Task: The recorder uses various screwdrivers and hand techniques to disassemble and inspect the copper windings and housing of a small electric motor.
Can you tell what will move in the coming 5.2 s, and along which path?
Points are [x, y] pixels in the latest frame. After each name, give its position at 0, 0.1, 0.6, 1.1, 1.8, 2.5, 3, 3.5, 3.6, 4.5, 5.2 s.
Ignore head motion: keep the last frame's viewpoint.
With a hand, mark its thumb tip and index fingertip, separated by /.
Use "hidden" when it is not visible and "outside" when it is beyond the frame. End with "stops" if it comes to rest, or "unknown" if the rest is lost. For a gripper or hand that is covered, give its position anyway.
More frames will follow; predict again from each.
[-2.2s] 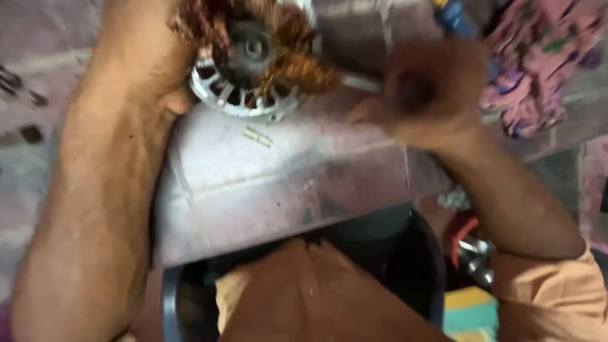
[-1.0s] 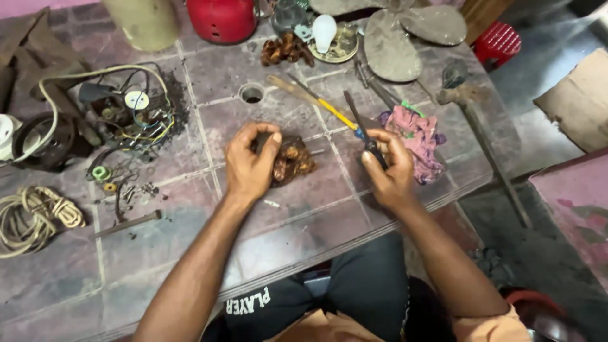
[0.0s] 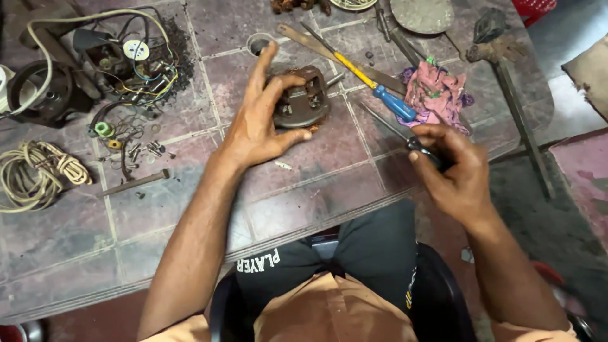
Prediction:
small electric motor with copper windings: [300, 98] [301, 96] [303, 95] [304, 88] [302, 85] [294, 71] [292, 65] [294, 64] [292, 69] [300, 91] [301, 75]
black-handled flat screwdriver: [409, 141] [403, 142] [360, 113] [363, 116] [356, 115] [344, 92] [339, 81] [330, 87] [327, 91] [343, 114] [349, 97]
left hand: [312, 140]/[299, 78] [323, 135]/[294, 75] [321, 138]/[298, 60] [322, 124]/[300, 59] [321, 124]/[299, 47] [304, 60]/[293, 44] [296, 35]/[286, 33] [293, 34]/[284, 31] [293, 32]/[282, 32] [309, 133]/[294, 57] [320, 85]/[303, 44]
right hand: [414, 153]/[419, 130] [410, 157]/[413, 134] [372, 126]/[368, 107] [368, 133]/[371, 110] [362, 128]/[358, 110] [348, 100]/[340, 104] [344, 85]/[339, 92] [333, 96]/[330, 94] [332, 94]/[327, 94] [341, 123]/[343, 134] [351, 101]/[347, 111]

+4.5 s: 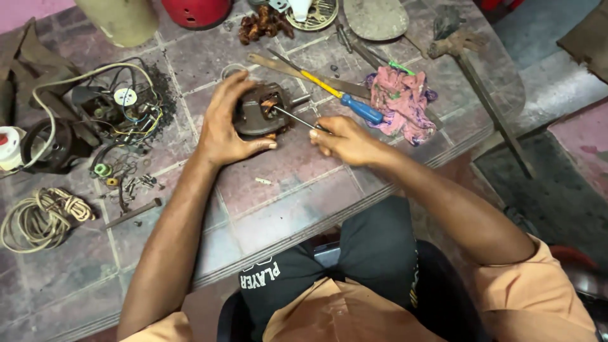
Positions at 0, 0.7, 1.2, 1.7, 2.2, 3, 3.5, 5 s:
small electric motor with copper windings: [262, 110] [261, 97] [264, 105] [255, 106] [264, 103] [272, 100] [258, 106] [268, 115]
black-handled flat screwdriver: [313, 126] [310, 110] [316, 118] [296, 122] [295, 117] [300, 113] [297, 127] [310, 110]
left hand: [278, 147]/[252, 82] [279, 103]/[260, 71] [265, 96]/[258, 84] [248, 92]/[242, 80] [249, 77]/[243, 76] [248, 74]/[243, 73] [236, 80]/[240, 85] [242, 94]/[247, 96]
right hand: [312, 135]/[317, 145] [313, 113]/[311, 122] [312, 108]/[306, 123] [300, 119]/[297, 133] [300, 119]/[299, 132] [298, 118]/[295, 128] [298, 121]/[288, 134] [308, 116]/[307, 117]

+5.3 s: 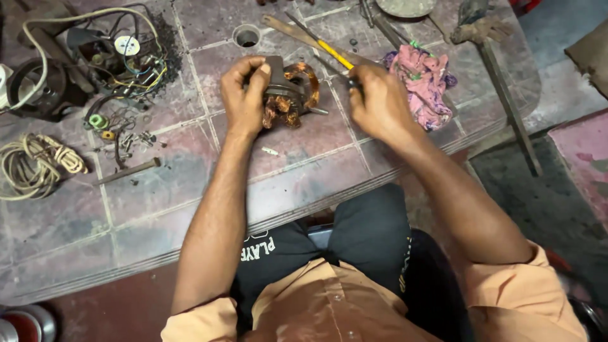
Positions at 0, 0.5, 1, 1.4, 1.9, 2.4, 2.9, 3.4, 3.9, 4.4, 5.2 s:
small electric motor with copper windings: [281, 91] [282, 102] [285, 104] [282, 103] [284, 101] [287, 96] [294, 95] [294, 95] [302, 94] stops
black-handled flat screwdriver: [348, 80] [338, 87] [338, 87] [338, 87] [338, 87] [338, 87] [338, 87] [343, 85] [355, 89] [360, 99] [322, 82]
left hand: [264, 69]/[268, 64] [273, 83]/[284, 68] [304, 111]/[286, 76] [299, 119]/[296, 86] [292, 110]/[295, 80] [287, 90]/[287, 67] [280, 69]/[277, 69] [299, 104]/[296, 75] [291, 92]/[294, 85] [291, 89]/[290, 81] [328, 114]/[289, 62]
right hand: [354, 89]/[354, 76] [330, 99]/[333, 81] [317, 102]/[314, 86] [314, 92]/[317, 103] [320, 103]/[320, 120] [321, 94]/[322, 111] [348, 58]/[349, 58] [360, 109]/[363, 89] [378, 108]/[373, 92] [380, 119]/[376, 95] [374, 102]/[356, 79]

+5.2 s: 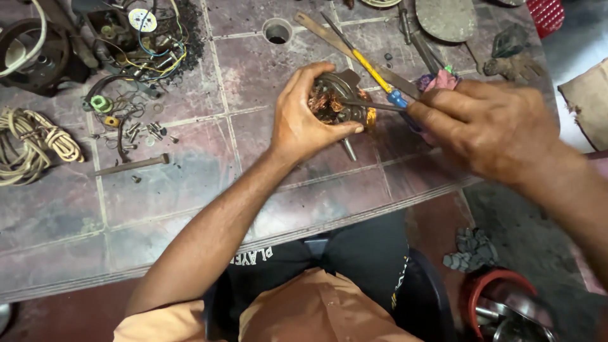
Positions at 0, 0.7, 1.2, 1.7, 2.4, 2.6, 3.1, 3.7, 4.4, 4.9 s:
small electric motor with copper windings: [335, 100] [337, 100] [341, 99] [339, 99] [351, 106] [353, 112] [361, 113] [354, 128] [339, 112] [334, 106]
black-handled flat screwdriver: [399, 110] [387, 133] [413, 127] [392, 116] [469, 109] [458, 136] [425, 82] [393, 88] [377, 83] [374, 80]
left hand: [360, 128]/[332, 66] [351, 131]/[342, 59] [353, 132]/[345, 57] [354, 125]/[346, 63] [365, 140]/[347, 70] [353, 124]/[362, 87] [353, 116]/[360, 101] [354, 122]/[361, 100] [339, 101]/[340, 66] [338, 97]/[328, 67]
right hand: [423, 130]/[411, 103] [389, 147]/[389, 129] [424, 133]/[423, 117] [417, 124]/[411, 108] [454, 138]/[468, 110] [442, 163]/[448, 139] [357, 117]/[380, 82] [359, 123]/[352, 100] [350, 108]/[355, 104] [335, 114]/[342, 107]

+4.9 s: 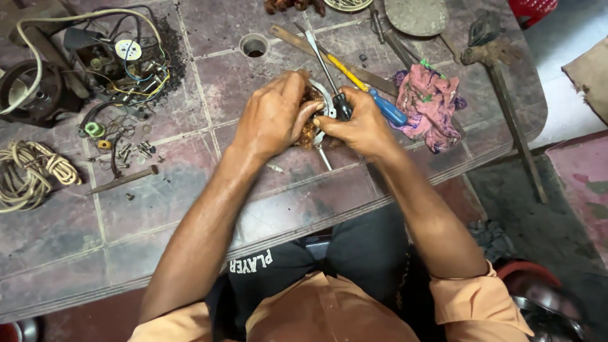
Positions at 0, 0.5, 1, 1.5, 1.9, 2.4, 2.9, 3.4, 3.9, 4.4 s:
small electric motor with copper windings: [316, 114] [313, 117] [307, 117] stops
black-handled flat screwdriver: [333, 87] [329, 90] [329, 93] [349, 70] [331, 70] [350, 60] [313, 81] [315, 98] [353, 78] [333, 82]
left hand: [318, 104]/[305, 77] [314, 101]/[297, 65] [313, 100]/[304, 78] [297, 79]/[299, 78] [291, 84]/[301, 78] [291, 80]/[298, 73] [295, 83]/[298, 79] [293, 86]/[296, 82] [302, 104]/[308, 84] [298, 112]/[294, 82]
right hand: [319, 121]/[326, 114] [312, 126]/[321, 110] [314, 119]/[317, 110] [326, 92]/[333, 73] [316, 88]/[320, 86] [340, 79]/[331, 74] [311, 105]/[319, 88] [314, 103]/[316, 94] [335, 103]/[332, 90] [318, 104]/[317, 97]

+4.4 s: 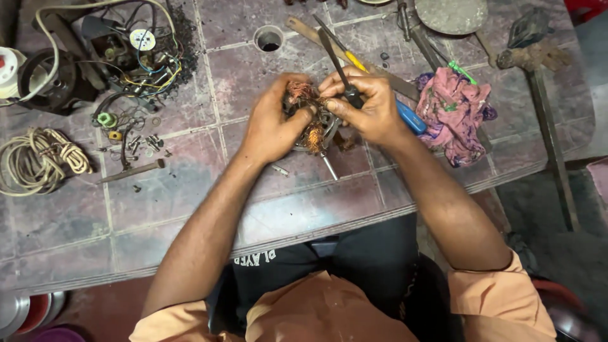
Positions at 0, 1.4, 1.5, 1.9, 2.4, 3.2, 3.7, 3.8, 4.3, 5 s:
black-handled flat screwdriver: [344, 81] [382, 138] [379, 138] [368, 138] [390, 126] [351, 141] [338, 127] [342, 120] [364, 151] [354, 145]
left hand: [305, 111]/[303, 79] [302, 113]/[309, 80] [298, 112]/[309, 81] [302, 111]/[310, 89] [294, 109]/[306, 85] [302, 109]/[304, 86] [296, 104]/[278, 68] [300, 103]/[294, 75] [300, 106]/[302, 82] [320, 100]/[319, 82]
right hand: [327, 104]/[326, 96] [392, 152]/[390, 136] [392, 149]/[388, 137] [374, 151]/[372, 139] [391, 141]/[399, 127] [360, 163]/[354, 148] [342, 155]/[341, 134] [347, 145]/[348, 123] [372, 164]/[371, 145] [362, 166]/[357, 146]

